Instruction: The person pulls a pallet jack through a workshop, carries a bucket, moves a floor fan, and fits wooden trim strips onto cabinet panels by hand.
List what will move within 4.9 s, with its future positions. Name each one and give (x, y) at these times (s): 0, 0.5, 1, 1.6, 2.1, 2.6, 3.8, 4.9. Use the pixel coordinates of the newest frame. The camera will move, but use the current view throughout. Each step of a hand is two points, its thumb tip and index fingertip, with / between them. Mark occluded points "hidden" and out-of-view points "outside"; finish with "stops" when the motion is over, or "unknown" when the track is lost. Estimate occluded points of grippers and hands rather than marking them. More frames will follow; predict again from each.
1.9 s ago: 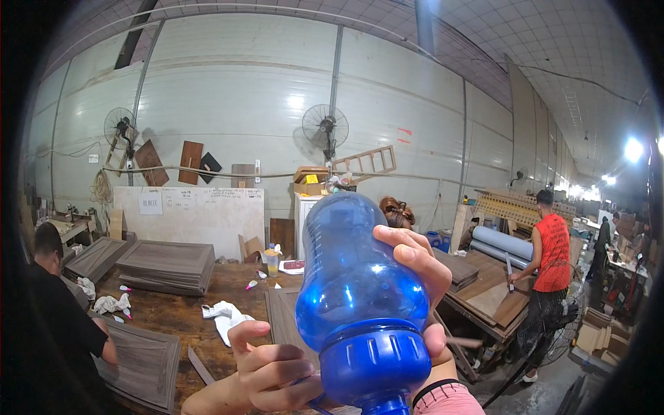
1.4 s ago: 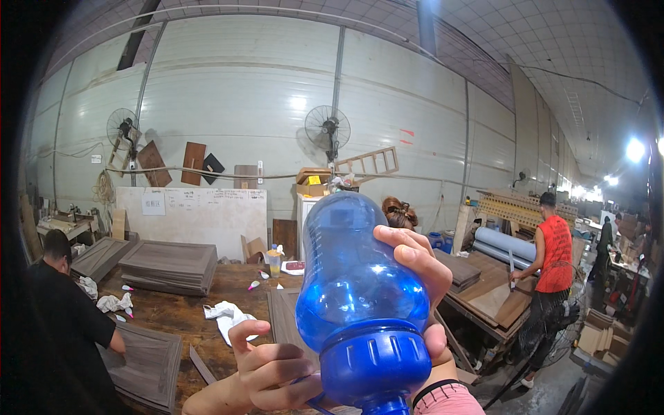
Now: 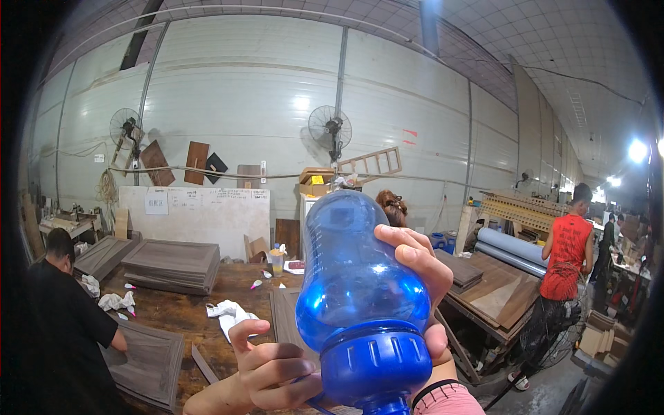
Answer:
blue plastic water bottle: (362, 301) (366, 295) (367, 293) (374, 296) (403, 302) (432, 340) (426, 398) (494, 330)
left hand: (318, 378)/(309, 380) (320, 373)/(312, 376) (323, 372)/(324, 369) (338, 381)/(329, 382) (366, 392)/(357, 385) (379, 399)/(393, 403) (426, 393)/(431, 379) (502, 320)/(511, 315)
right hand: (418, 336)/(399, 258) (428, 336)/(400, 254) (428, 350)/(399, 248) (443, 350)/(409, 254) (468, 353)/(437, 260) (462, 378)/(455, 304) outside/(433, 389) (488, 353)/(489, 333)

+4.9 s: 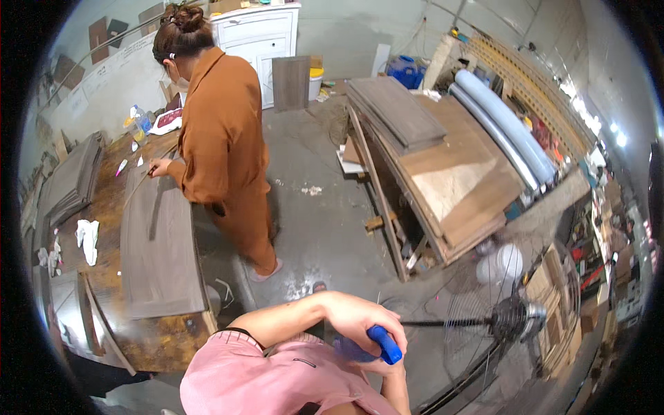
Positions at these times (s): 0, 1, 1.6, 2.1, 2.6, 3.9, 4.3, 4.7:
blue plastic water bottle: (367, 345) (355, 116) (321, 60) (309, 4) outside hidden hidden hidden
left hand: (378, 354)/(405, 350) (360, 95)/(368, 90) (298, 73)/(294, 74) (265, 89)/(260, 92) (274, 123)/(271, 127) (292, 139)/(294, 143) (331, 136)/(331, 134) (335, 141)/(333, 142)
right hand: (346, 366)/(368, 327) (357, 118)/(352, 107) (318, 63)/(323, 54) (310, 9)/(324, 3) outside (267, 94)/(264, 98) (251, 111)/(251, 114) (247, 142)/(243, 146)

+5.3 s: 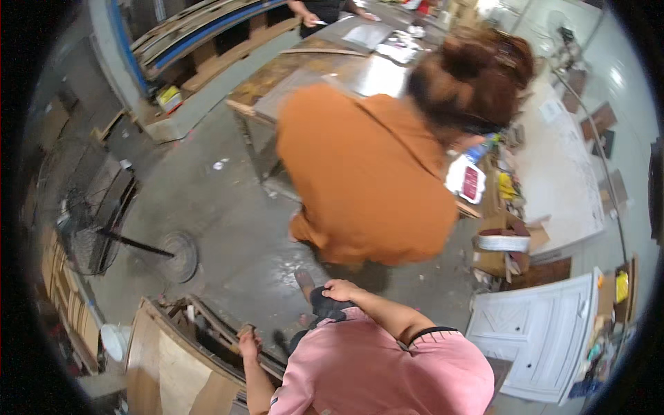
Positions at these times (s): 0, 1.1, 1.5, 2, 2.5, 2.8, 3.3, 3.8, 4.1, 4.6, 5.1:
left hand: (251, 331)/(255, 333) (211, 258)/(217, 264) (160, 183)/(162, 186) (178, 190)/(183, 192) (139, 181)/(144, 183) (129, 192)/(133, 193) (111, 220)/(113, 220) (104, 262)/(107, 262) (84, 301)/(86, 303) unknown
right hand: (323, 295)/(327, 289) (276, 179)/(280, 180) (239, 152)/(242, 154) (141, 118)/(141, 119) (132, 142)/(134, 142) (111, 165)/(114, 166) (86, 220)/(88, 222) (82, 254)/(84, 254) (92, 290)/(94, 290) (103, 315)/(106, 312) (117, 340)/(121, 336)

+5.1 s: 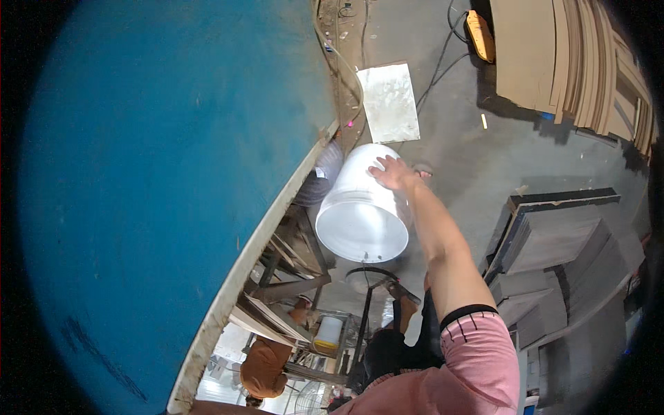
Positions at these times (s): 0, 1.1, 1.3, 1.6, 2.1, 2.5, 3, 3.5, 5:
empty white plastic bucket: (363, 205) (372, 223) (389, 263) (447, 374) hidden hidden hidden hidden hidden
right hand: (373, 172)/(383, 164) (374, 246)/(373, 248) (397, 277)/(402, 288) (468, 387)/(468, 390) unknown

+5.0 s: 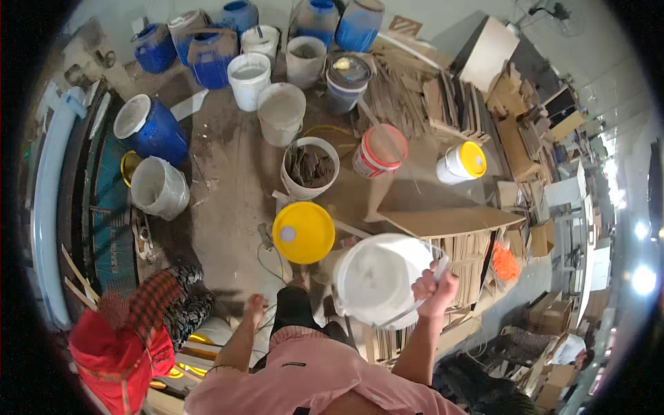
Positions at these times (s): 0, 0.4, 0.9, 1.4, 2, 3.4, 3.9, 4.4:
empty white plastic bucket: (384, 281) (378, 209) (359, 184) (357, 191) (357, 191) (357, 191) hidden hidden
left hand: (261, 295)/(265, 297) (259, 298)/(261, 304) (253, 328)/(256, 332) (276, 303)/(278, 304) (284, 383)/(284, 381) unknown
right hand: (451, 270)/(434, 269) (410, 208)/(407, 212) (366, 200)/(367, 196) (370, 317)/(367, 321) (383, 311)/(379, 317) (237, 391)/(238, 387) (169, 397)/(170, 393) (141, 373)/(143, 372)

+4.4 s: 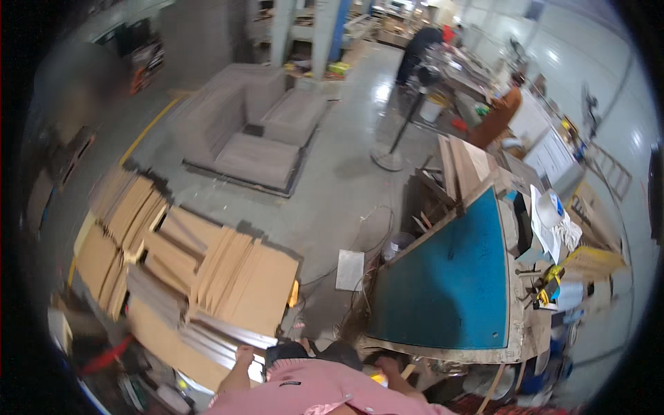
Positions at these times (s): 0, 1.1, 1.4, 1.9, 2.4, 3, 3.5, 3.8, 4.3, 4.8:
left hand: (253, 348)/(253, 352) (296, 198)/(294, 202) (315, 143)/(314, 145) (345, 120)/(342, 121) (363, 104)/(361, 106) (361, 107)/(359, 109) (356, 101)/(354, 102) (376, 101)/(374, 103) (404, 103)/(405, 104) (406, 103)/(404, 103)
right hand: (376, 358)/(376, 360) (379, 168)/(377, 171) (385, 181)/(383, 184) (395, 144)/(394, 148) (395, 134)/(393, 136) (385, 130)/(384, 132) (383, 130)/(381, 133) (374, 135)/(373, 138) (383, 131)/(380, 134) (384, 140)/(383, 145)

